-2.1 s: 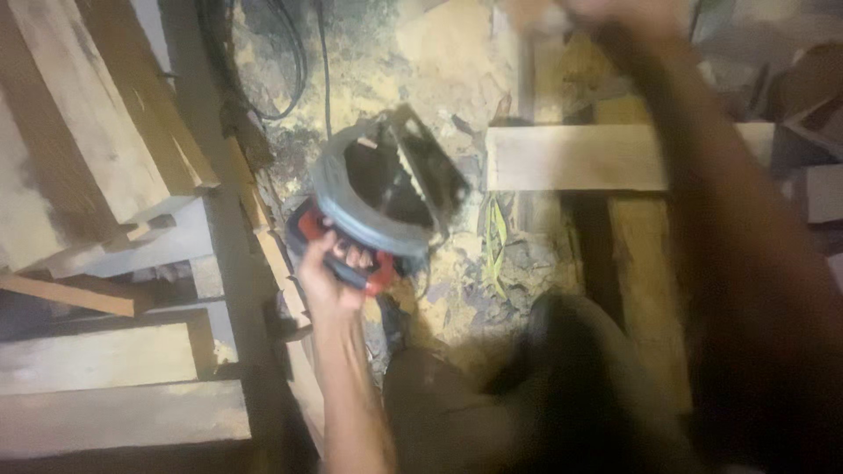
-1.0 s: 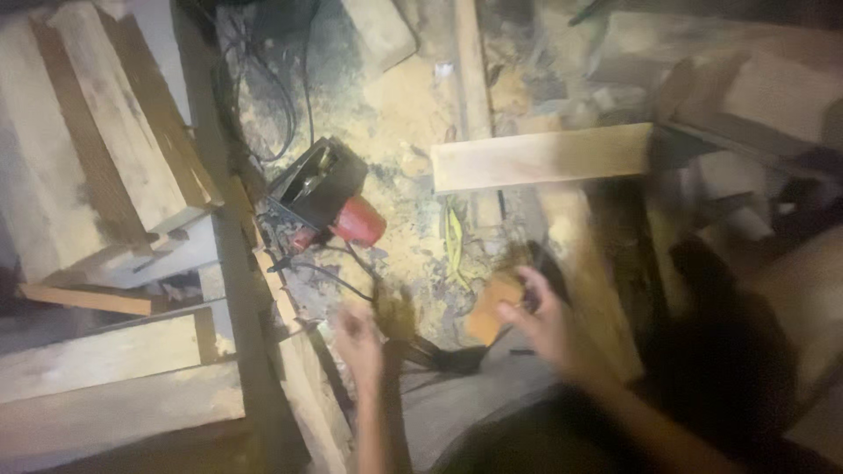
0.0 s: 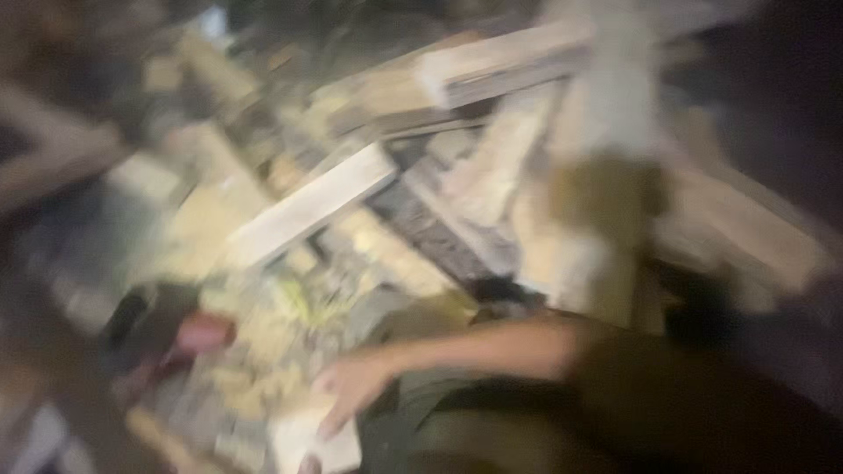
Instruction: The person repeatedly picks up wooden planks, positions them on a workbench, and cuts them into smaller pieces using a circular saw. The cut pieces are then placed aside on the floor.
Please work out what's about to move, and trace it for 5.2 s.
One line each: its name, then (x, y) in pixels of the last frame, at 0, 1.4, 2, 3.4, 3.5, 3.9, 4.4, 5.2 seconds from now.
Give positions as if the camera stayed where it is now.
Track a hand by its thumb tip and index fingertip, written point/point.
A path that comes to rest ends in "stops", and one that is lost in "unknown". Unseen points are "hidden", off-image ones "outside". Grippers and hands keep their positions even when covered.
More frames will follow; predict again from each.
pale thick wooden plank: (311, 205) (311, 205) (311, 205) outside outside outside hidden hidden
right hand: (328, 442)/(336, 410) (362, 386)/(355, 358) (349, 341)/(344, 321) (371, 308)/(365, 294) (373, 308)/(368, 294) (362, 302)/(362, 287) (365, 305)/(366, 288) (358, 317)/(352, 296)

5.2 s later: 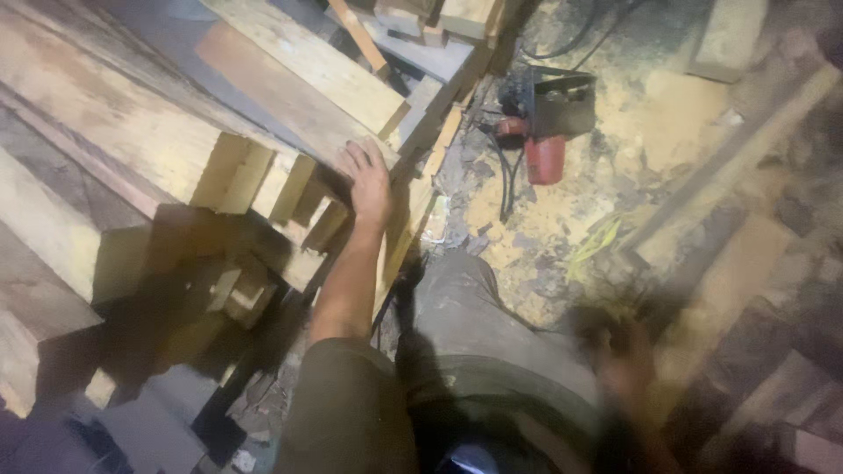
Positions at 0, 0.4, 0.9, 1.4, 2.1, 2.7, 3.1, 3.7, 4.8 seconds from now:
reddish-tan wooden plank: (290, 99) (333, 149) (364, 178) (441, 231) (505, 260) (724, 318) (783, 349) (680, 287) (732, 267)
left hand: (372, 177)/(365, 139) (422, 233)/(410, 200) (465, 290)/(446, 239) (373, 223)/(408, 217) (455, 219)/(483, 214) (589, 267)/(594, 253) (597, 274)/(605, 256) (649, 316)/(621, 282) (463, 269)/(451, 265)
right hand: (601, 330)/(624, 316) (529, 297)/(532, 288) (467, 262)/(469, 262) (564, 311)/(583, 278) (642, 412)/(675, 389) (839, 439)/(836, 426) outside (784, 368)/(781, 366) (766, 328)/(753, 332)

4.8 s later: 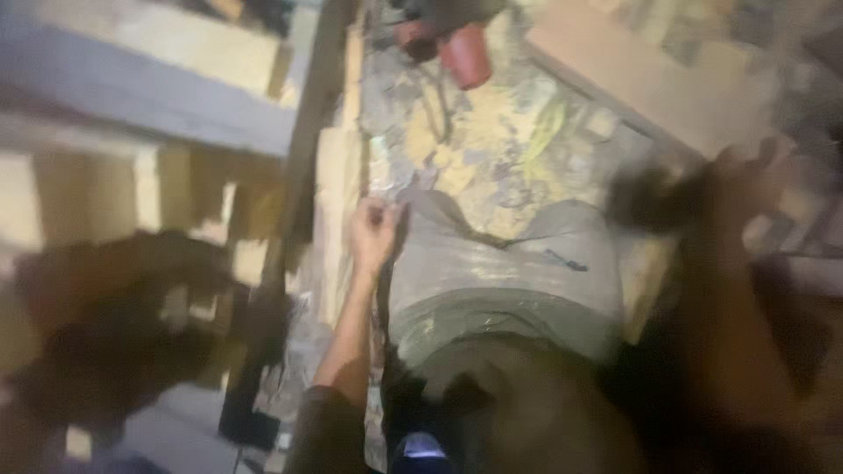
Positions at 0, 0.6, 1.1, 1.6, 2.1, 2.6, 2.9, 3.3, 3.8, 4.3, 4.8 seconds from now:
reddish-tan wooden plank: (652, 92) (715, 75) stops
short yellowish wooden beam: (339, 217) (328, 216) (307, 225) (359, 242) (579, 198) (763, 184) (777, 166) stops
left hand: (398, 206)/(386, 207) (342, 279)/(298, 253) (312, 280)/(304, 257) (361, 348)/(354, 294) (568, 304)/(555, 223) (717, 190)/(825, 137) (740, 177)/(839, 124) (745, 180)/(819, 125) (735, 173)/(821, 117) (737, 168)/(826, 115) (731, 160)/(827, 114)
right hand: (734, 141)/(722, 151) (540, 223)/(545, 233) (536, 214)/(546, 217) (438, 210)/(413, 214) (654, 196)/(627, 176) outside outside outside outside outside outside

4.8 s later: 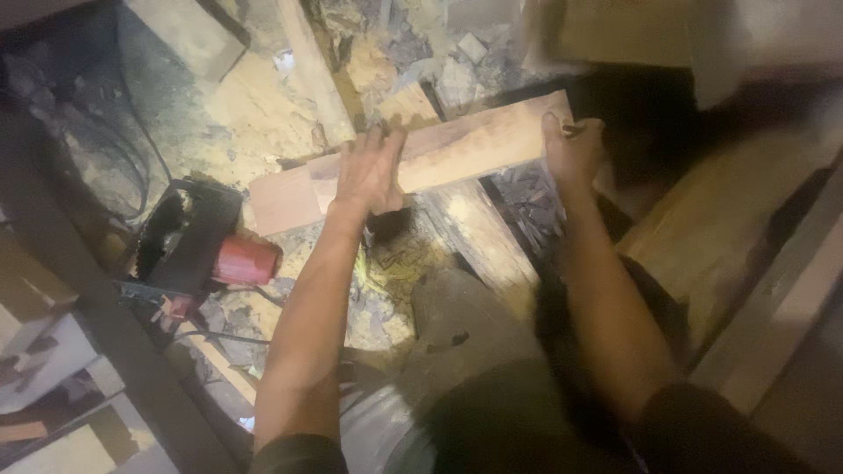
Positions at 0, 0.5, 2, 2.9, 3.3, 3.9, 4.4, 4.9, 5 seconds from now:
short yellowish wooden beam: (441, 149) (445, 146) (401, 144) (380, 359) (310, 439) outside outside stops
thin dark marking pen: (572, 128) (577, 125) hidden outside outside outside outside hidden hidden
left hand: (394, 197)/(399, 132) (411, 202)/(400, 132) (255, 254)/(259, 251) outside outside outside outside outside outside
right hand: (549, 117)/(573, 127) (553, 115)/(579, 119) (354, 201)/(340, 130) (376, 455)/(318, 435) outside (388, 374)/(379, 340) (384, 364)/(379, 337) (373, 367)/(366, 341) (373, 365)/(367, 340)

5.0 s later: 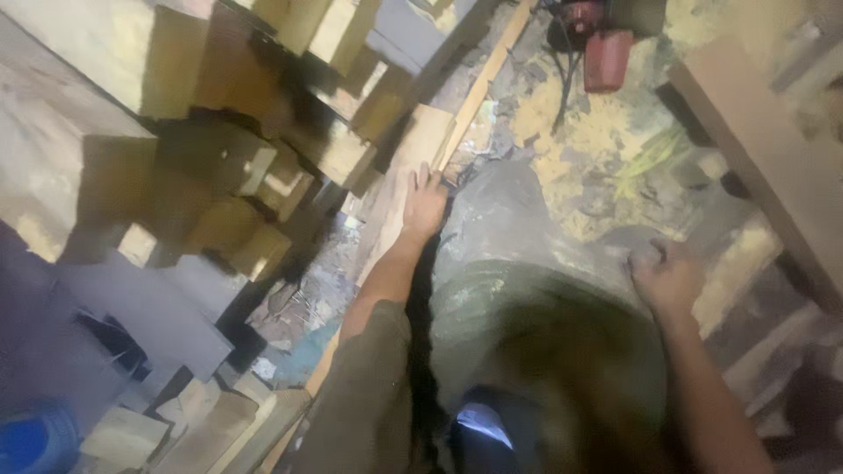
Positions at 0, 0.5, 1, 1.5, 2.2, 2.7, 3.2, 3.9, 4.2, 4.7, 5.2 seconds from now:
red and grey circular saw: (606, 37) (606, 37) (606, 37) (606, 37) (606, 37) (606, 37) (606, 37) outside outside outside outside
reddish-tan wooden plank: (767, 158) (767, 158) (767, 158) (767, 158) (767, 158) (767, 158) (803, 191) (807, 186) (817, 178) (829, 188) (820, 191)
thin dark marking pen: hidden hidden hidden (454, 171) outside (604, 224) (837, 209) outside outside outside outside
red and black tape measure: hidden hidden hidden (442, 165) outside outside hidden hidden hidden hidden hidden
left hand: (440, 199)/(439, 190) (444, 199)/(444, 192) (447, 201)/(449, 199) (447, 186)/(442, 172) outside (572, 221)/(566, 209) (513, 25)/(529, 50) outside outside outside (836, 111)/outside
right hand: (635, 255)/(654, 241) (635, 259)/(653, 247) (637, 259)/(652, 247) (642, 256)/(655, 244) (634, 254)/(653, 239) (578, 232)/(571, 203) (819, 183)/(821, 187) (827, 175)/outside outside outside outside

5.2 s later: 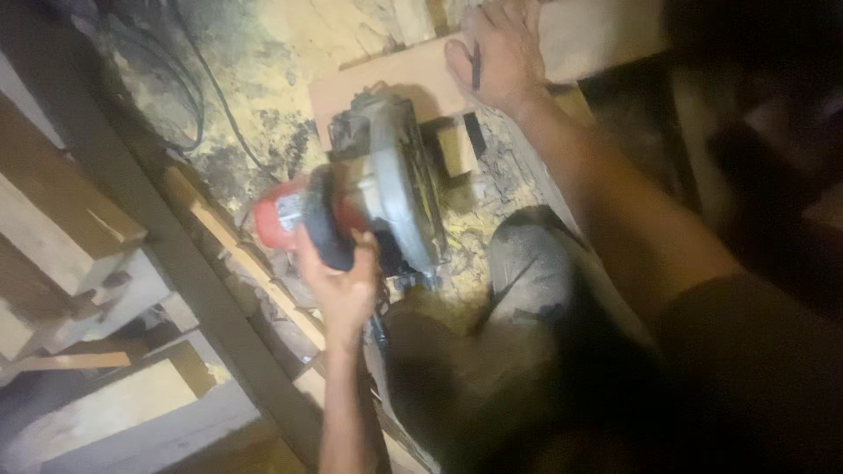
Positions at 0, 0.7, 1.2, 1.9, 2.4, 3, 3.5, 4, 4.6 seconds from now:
red and grey circular saw: (358, 198) (364, 193) (368, 186) (365, 173) (359, 162) (354, 143) (351, 129) (345, 111) (334, 90)
reddish-tan wooden plank: (487, 63) (486, 68) (493, 61) (496, 61) (499, 62) stops
left hand: (367, 233)/(340, 219) (379, 231)/(365, 223) (378, 226)/(366, 220) (372, 218)/(358, 208) (365, 203)/(351, 193) (361, 184)/(345, 171) (357, 166)/(344, 152) (354, 149)/(337, 131) (343, 117)/(327, 97)
right hand: (456, 54)/(474, 38) (458, 51)/(475, 26) (456, 52)/(477, 31) (453, 51)/(474, 32) (454, 52)/(476, 30) (453, 52)/(476, 28) stops

